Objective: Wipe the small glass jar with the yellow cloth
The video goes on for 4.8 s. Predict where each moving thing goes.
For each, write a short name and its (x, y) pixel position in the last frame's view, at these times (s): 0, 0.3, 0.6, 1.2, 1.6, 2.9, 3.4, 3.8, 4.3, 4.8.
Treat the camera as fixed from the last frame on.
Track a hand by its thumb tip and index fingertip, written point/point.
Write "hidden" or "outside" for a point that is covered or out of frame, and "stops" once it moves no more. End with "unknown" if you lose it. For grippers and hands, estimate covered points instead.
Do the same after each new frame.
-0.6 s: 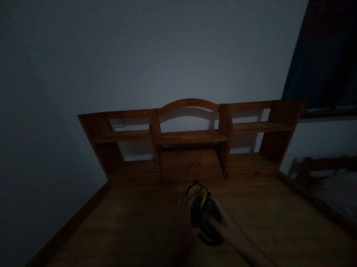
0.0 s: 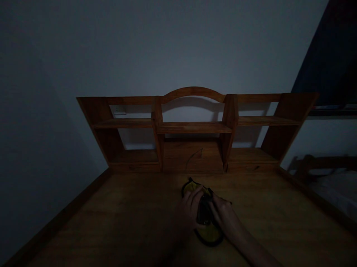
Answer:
small glass jar: (203, 210) (200, 204) (196, 200) (197, 198) (198, 197) (200, 204) (205, 209) (194, 193) (196, 199) (195, 197)
yellow cloth with dark edging: (208, 216) (209, 218) (202, 218) (200, 220) (200, 215) (198, 218) (206, 222) (204, 216) (199, 218) (199, 218)
left hand: (206, 229)/(203, 192) (205, 216)/(195, 187) (204, 213)/(192, 184) (205, 212)/(189, 182) (205, 211)/(191, 185) (205, 218)/(200, 190) (208, 226)/(205, 195) (202, 204)/(187, 180) (200, 209)/(192, 184) (204, 210)/(190, 183)
right hand: (210, 202)/(203, 193) (214, 196)/(208, 194) (210, 194)/(206, 190) (210, 197)/(205, 193) (211, 196)/(206, 191) (207, 204)/(204, 192) (210, 202)/(205, 201) (211, 193)/(207, 192) (206, 205)/(205, 192) (208, 198)/(204, 193)

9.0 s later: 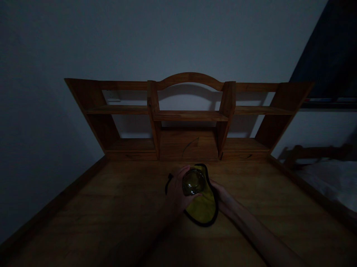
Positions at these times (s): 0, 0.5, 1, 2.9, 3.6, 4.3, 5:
right hand: (206, 180)/(200, 181) (203, 181)/(196, 181) (202, 183)/(196, 178) (210, 180)/(208, 178) (206, 184)/(204, 176) (205, 181)/(204, 174) (202, 186)/(201, 175)

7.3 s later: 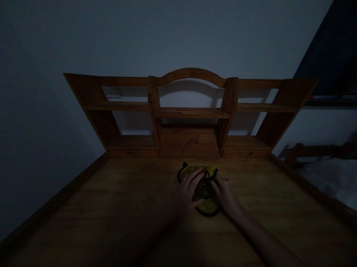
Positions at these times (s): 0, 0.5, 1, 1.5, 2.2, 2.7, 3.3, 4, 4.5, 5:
small glass jar: (204, 187) (198, 186) (192, 177) (193, 178) (198, 186) stops
yellow cloth with dark edging: (204, 193) (201, 187) (199, 188) (196, 192) (197, 202) stops
left hand: (204, 199)/(204, 174) (200, 193)/(198, 172) (195, 183)/(187, 163) (195, 186)/(190, 166) (185, 171)/(184, 173) (181, 168)/(182, 172) (183, 169)/(182, 172) (184, 171)/(183, 173) (183, 170)/(183, 172) (177, 167)/(176, 169)
right hand: (210, 180)/(207, 180) (204, 180)/(203, 173) (204, 178)/(201, 173) (201, 183)/(199, 174) (204, 181)/(200, 174) (202, 182)/(198, 177) stops

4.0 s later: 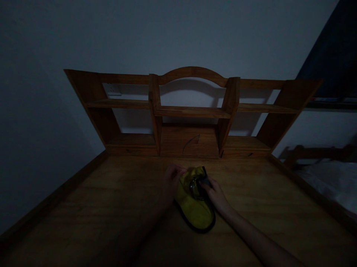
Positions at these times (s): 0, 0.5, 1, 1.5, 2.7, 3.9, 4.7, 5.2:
small glass jar: (197, 187) (197, 187) (197, 188) (197, 188) (197, 188) (204, 180) (196, 183) (193, 180)
left hand: (184, 170)/(183, 172) (183, 169)/(183, 171) (177, 166)/(176, 168) (175, 166)/(175, 169) (175, 167)/(176, 169) (184, 172)/(185, 173) (202, 197)/(195, 168) (200, 191)/(187, 169)
right hand: (201, 182)/(197, 176) (201, 182)/(197, 176) (201, 182)/(197, 176) (201, 182)/(197, 177) (202, 182)/(198, 177) (208, 175)/(206, 170) (206, 175)/(203, 172) (207, 177)/(202, 172)

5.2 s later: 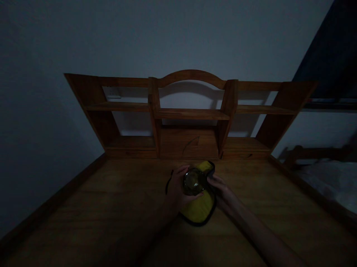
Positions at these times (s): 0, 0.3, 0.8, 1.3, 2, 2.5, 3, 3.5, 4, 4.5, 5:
small glass jar: (193, 182) (192, 181) (193, 180) (192, 179) (196, 188) (199, 195) (197, 191) (191, 185) (201, 189) (209, 187) (211, 186)
yellow cloth with dark edging: (197, 198) (197, 198) (198, 194) (198, 196) (194, 204) (194, 210) (198, 209) (194, 203) (195, 200) (208, 177) (211, 178)
left hand: (200, 193)/(187, 171) (200, 192)/(186, 171) (199, 190)/(187, 169) (200, 193)/(187, 165) (202, 203)/(198, 175) (204, 210)/(203, 180) (203, 206)/(195, 174) (199, 195)/(188, 171) (200, 195)/(205, 180) (201, 201)/(211, 197) (208, 217)/(213, 201)
right hand: (207, 179)/(203, 174) (206, 182)/(203, 174) (206, 183)/(203, 173) (206, 183)/(203, 173) (202, 187)/(200, 180) (202, 187)/(198, 185) (206, 182)/(202, 186) (203, 183)/(199, 179) (204, 184)/(203, 177) (212, 186)/(212, 187) (213, 186)/(213, 187)

